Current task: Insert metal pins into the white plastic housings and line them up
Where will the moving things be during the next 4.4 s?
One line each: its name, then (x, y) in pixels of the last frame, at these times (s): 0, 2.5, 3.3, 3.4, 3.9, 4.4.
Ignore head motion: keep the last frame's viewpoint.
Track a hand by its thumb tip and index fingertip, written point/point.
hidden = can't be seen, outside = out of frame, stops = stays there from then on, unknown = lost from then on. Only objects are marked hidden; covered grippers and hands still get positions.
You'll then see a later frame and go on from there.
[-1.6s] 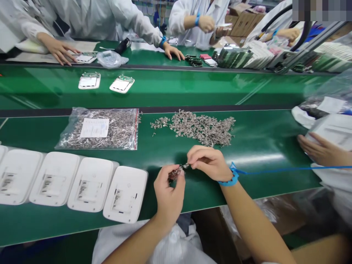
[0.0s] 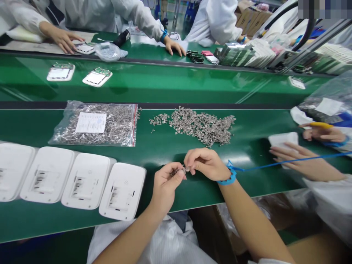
tangled clump of metal pins: (178, 172) (163, 140) stops
left hand: (184, 169)/(185, 171) (172, 175)/(180, 169) (180, 173)/(181, 169) (179, 174)/(181, 170) (174, 178)/(184, 179) (174, 177)/(182, 179)
right hand: (191, 164)/(190, 167) (205, 133)/(201, 133) (201, 138)/(196, 135) (200, 137)/(196, 136) (196, 140)/(194, 139) (194, 143)/(190, 145)

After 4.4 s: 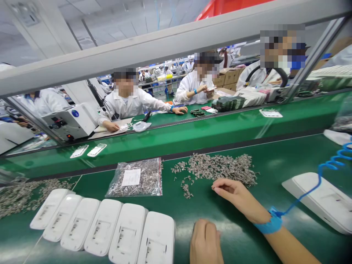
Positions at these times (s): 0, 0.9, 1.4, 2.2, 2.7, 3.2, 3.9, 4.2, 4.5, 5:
white plastic housing: (322, 200) (322, 200) (322, 200) (322, 200) (322, 200) (322, 200) (322, 200) (322, 200) (322, 200) (283, 204)
right hand: (214, 187)/(213, 189) (212, 189)/(213, 191) (213, 190)/(214, 193) (224, 236)/(222, 233) (230, 229)/(225, 222) (235, 241)/(226, 230) (236, 245)/(225, 230) (215, 209)/(215, 208) (228, 187)/(227, 188) (281, 210)/(276, 209)

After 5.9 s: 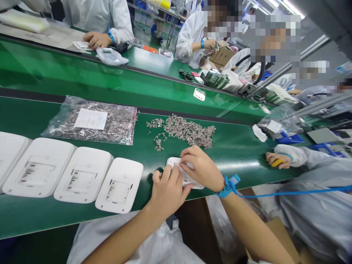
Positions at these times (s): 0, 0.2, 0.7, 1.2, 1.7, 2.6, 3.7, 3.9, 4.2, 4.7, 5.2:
tangled clump of metal pins: (159, 142) (159, 142) (159, 142) (159, 142) (159, 142) (159, 142) (159, 142) (159, 142) (159, 142) (159, 142) (175, 137)
white plastic housing: (184, 173) (184, 173) (183, 173) (182, 172) (181, 172) (181, 172) (151, 186) (143, 185) (105, 175) (80, 151) (85, 162)
white plastic housing: (119, 185) (119, 185) (119, 185) (119, 185) (119, 185) (119, 185) (119, 185) (105, 187) (54, 182) (43, 156) (43, 156)
white plastic housing: (83, 175) (83, 175) (83, 175) (83, 175) (83, 175) (83, 175) (83, 175) (65, 177) (4, 175) hidden hidden
white plastic housing: (39, 167) (39, 167) (39, 167) (39, 167) (39, 167) (39, 167) (39, 167) (18, 168) outside hidden hidden
left hand: (190, 182)/(181, 172) (189, 182)/(181, 172) (188, 181)/(180, 176) (188, 182)/(181, 173) (187, 181)/(182, 171) (183, 181)/(181, 178) (165, 216)/(159, 198) (158, 214)/(151, 197) (109, 203)/(110, 191) (122, 157)/(120, 151) (179, 140)/(179, 137)
right hand: (183, 162)/(183, 166) (180, 163)/(181, 167) (182, 166)/(182, 165) (186, 172)/(178, 166) (186, 172)/(179, 168) (183, 173)/(176, 167) (176, 155)/(173, 152) (168, 148)/(165, 146) (168, 142)/(165, 145) (178, 134)/(177, 135) (183, 133)/(180, 134)

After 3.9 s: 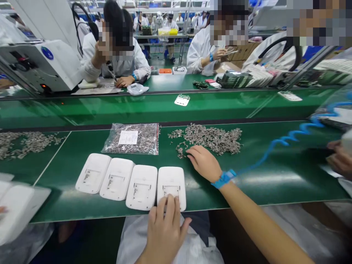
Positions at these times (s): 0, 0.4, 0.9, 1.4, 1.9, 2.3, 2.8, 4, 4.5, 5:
tangled clump of metal pins: (181, 150) (181, 150) (181, 150) (197, 145) (199, 149) (200, 147) (200, 145) hidden (197, 145) (189, 150)
white plastic housing: (171, 188) (140, 179) (124, 160) (127, 169) stops
white plastic housing: (142, 187) (112, 181) (105, 169) stops
white plastic housing: (117, 179) (87, 177) hidden hidden hidden hidden hidden hidden hidden hidden
white plastic housing: (93, 173) (62, 175) hidden hidden hidden hidden hidden hidden hidden hidden
left hand: (187, 216)/(179, 199) (146, 202)/(146, 191) (152, 163)/(150, 159) (200, 146)/(200, 144) (200, 148)/(200, 145) (199, 145)/(201, 145) (198, 144)/(202, 143) (195, 145)/(198, 143) (197, 144)/(199, 146) (202, 148)/(199, 148)
right hand: (190, 155)/(187, 153) (190, 150)/(188, 152) (198, 141)/(197, 142) (202, 140)/(200, 141) (202, 141)/(201, 142) (203, 141)/(202, 141) (206, 141)/(204, 141) (205, 140)/(205, 142) (202, 144)/(201, 143) (220, 147)/(216, 148)

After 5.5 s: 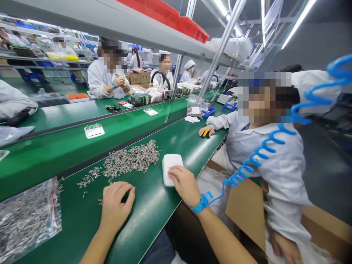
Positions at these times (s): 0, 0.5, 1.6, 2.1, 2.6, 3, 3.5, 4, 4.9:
white plastic housing: (173, 169) (153, 193) (152, 196) (152, 196) (152, 195) (151, 198) outside outside outside
left hand: (133, 187)/(133, 189) (142, 194)/(139, 188) (144, 189)/(141, 193) (144, 190)/(141, 193) (144, 190)/(141, 194) (144, 193)/(140, 198) outside outside (110, 209)/(112, 203)
right hand: (171, 173)/(166, 174) (151, 183)/(151, 185) (155, 196)/(148, 197) (155, 195)/(147, 196) (154, 197)/(148, 197) (153, 202)/(149, 204) (97, 201)/(98, 200) (84, 198)/(87, 199) (111, 166)/(111, 167)

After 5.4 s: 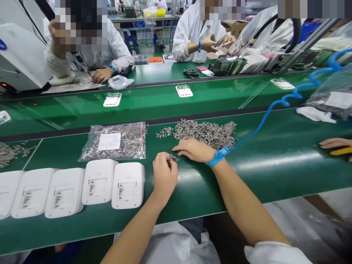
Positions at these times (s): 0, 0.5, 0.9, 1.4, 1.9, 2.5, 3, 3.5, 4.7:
tangled clump of metal pins: (173, 158) (166, 156) (175, 152) (172, 157) (168, 157) (170, 153) (172, 153) (174, 154) (176, 156)
left hand: (169, 160)/(171, 161) (164, 157)/(163, 158) (177, 159)/(175, 148) (171, 157)/(176, 156) (169, 158)/(168, 157) (169, 155)/(172, 157) (170, 156)/(173, 158) (170, 157)/(173, 158) (174, 159)/(178, 159)
right hand: (179, 151)/(174, 152) (184, 144)/(184, 148) (180, 148)/(180, 152) (179, 146)/(175, 148) (174, 153)/(174, 156) (177, 151)/(183, 158) (176, 153)/(183, 159) (179, 154)/(186, 158) (179, 145)/(187, 152)

